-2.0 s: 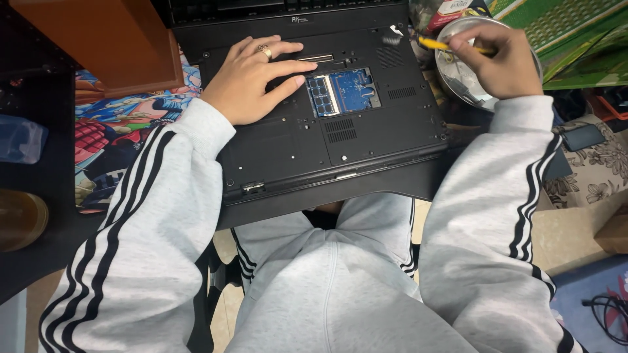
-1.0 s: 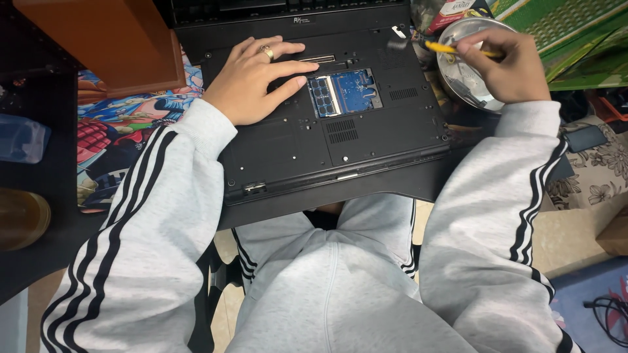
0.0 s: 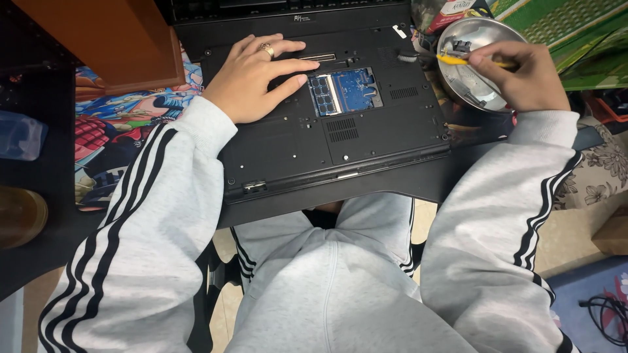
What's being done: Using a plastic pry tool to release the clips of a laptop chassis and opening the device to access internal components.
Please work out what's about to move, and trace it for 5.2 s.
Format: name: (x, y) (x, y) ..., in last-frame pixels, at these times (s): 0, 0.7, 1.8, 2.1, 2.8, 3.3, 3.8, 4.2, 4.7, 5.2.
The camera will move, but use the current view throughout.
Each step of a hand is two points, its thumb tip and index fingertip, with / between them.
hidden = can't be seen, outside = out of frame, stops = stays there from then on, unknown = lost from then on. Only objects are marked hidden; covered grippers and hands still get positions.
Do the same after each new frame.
yellow and black toothbrush: (455, 61) (443, 52) (419, 61) (432, 60) (437, 72) (441, 80) (430, 64) (434, 72) (441, 75) (447, 77)
right hand: (470, 59)/(470, 60) (455, 51)/(456, 51) (430, 59)/(428, 58) (445, 59)/(443, 57) (450, 68)/(449, 64) (451, 74)/(452, 72) (442, 59)/(442, 58) (447, 68)/(446, 64) (454, 68)/(454, 68) (459, 71)/(459, 70)

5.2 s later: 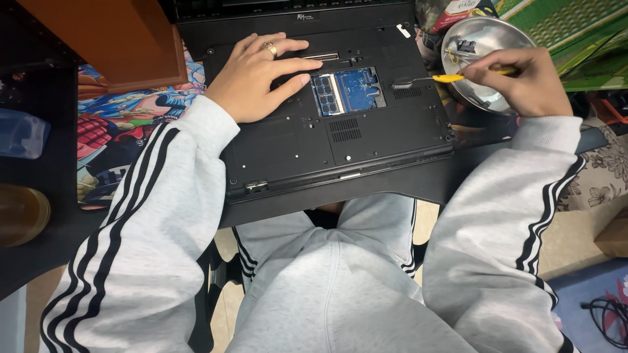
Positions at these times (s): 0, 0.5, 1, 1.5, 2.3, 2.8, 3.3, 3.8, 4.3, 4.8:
yellow and black toothbrush: (451, 77) (454, 81) (456, 81) (455, 82) (462, 54) (464, 56) (463, 59) (452, 66) (441, 71) (451, 77)
right hand: (464, 71)/(464, 70) (467, 74)/(467, 71) (468, 72)/(469, 71) (468, 73)/(470, 74) (474, 48)/(477, 52) (478, 52)/(480, 53) (477, 55)/(479, 57) (465, 61)/(467, 61) (455, 68)/(455, 64) (465, 72)/(466, 72)

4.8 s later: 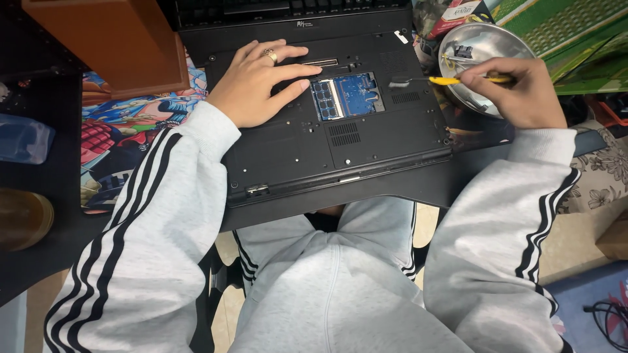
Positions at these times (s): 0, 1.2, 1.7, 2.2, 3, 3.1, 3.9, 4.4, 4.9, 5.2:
yellow and black toothbrush: (448, 81) (468, 120) (466, 145) (475, 161) (476, 140) (462, 146) (459, 113) (448, 89) (442, 57) (447, 65)
right hand: (462, 77)/(463, 77) (485, 123)/(482, 124) (480, 149)/(480, 148) (491, 163)/(487, 162) (491, 147)/(488, 146) (477, 151)/(475, 149) (477, 119)/(473, 120) (469, 100)/(459, 98) (459, 66)/(455, 65) (464, 73)/(460, 79)

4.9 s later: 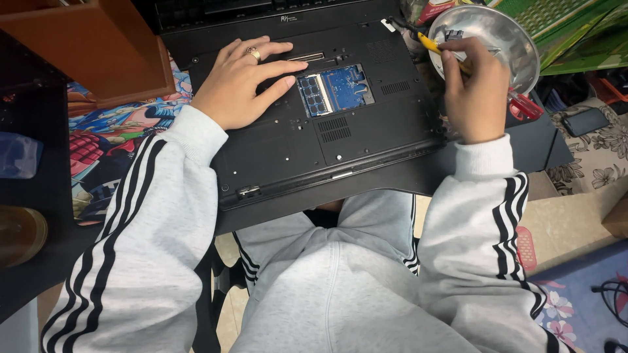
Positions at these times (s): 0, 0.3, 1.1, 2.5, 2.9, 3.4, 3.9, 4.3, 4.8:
yellow and black toothbrush: (430, 44) (436, 53) (437, 56) (437, 70) (435, 60) (434, 59) (436, 66) (437, 58) (440, 64)
left hand: (289, 79)/(304, 68) (289, 80)/(304, 67) (289, 79)/(300, 42) (289, 79)/(302, 44) (289, 80)/(303, 55) (288, 81)/(302, 59) (288, 80)/(299, 36) (289, 80)/(303, 39) (289, 80)/(301, 49)
right hand: (448, 53)/(443, 52) (453, 59)/(450, 66) (454, 64)/(451, 73) (453, 79)/(450, 83) (450, 68)/(447, 74) (451, 70)/(445, 72) (452, 76)/(447, 79) (456, 66)/(450, 73) (458, 73)/(455, 78)

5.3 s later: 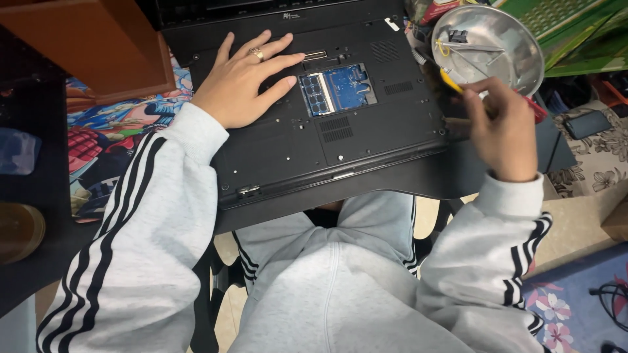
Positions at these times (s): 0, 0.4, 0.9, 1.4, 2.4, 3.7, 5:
yellow and black toothbrush: (451, 81) (429, 37) (441, 64) (460, 104) (488, 163) (469, 167) (465, 164)
right hand: (469, 93)/(466, 97) (444, 48)/(442, 48) (458, 74)/(455, 77) (478, 116)/(473, 120) (510, 180)/(498, 173) (489, 179)/(481, 172) (484, 175)/(476, 167)

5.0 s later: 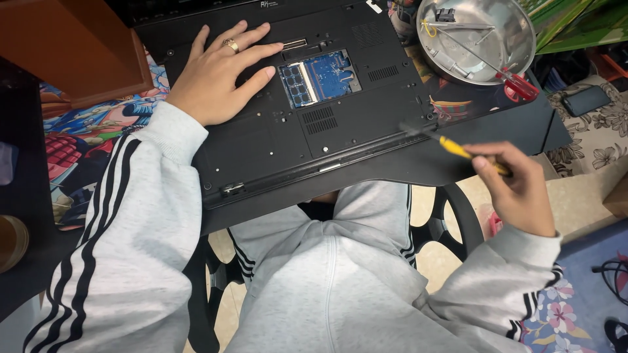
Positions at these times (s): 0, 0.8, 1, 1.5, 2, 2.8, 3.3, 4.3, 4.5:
yellow and black toothbrush: (455, 148) (455, 124) (450, 127) (452, 111) (428, 128) (441, 147) (443, 157) (464, 153) (461, 152)
right hand: (475, 159)/(467, 151) (476, 137)/(469, 129) (470, 139)/(463, 131) (472, 121)/(464, 116) (449, 139)/(442, 132) (461, 157)/(453, 149) (463, 163)/(455, 155) (487, 161)/(479, 152) (483, 158)/(473, 152)

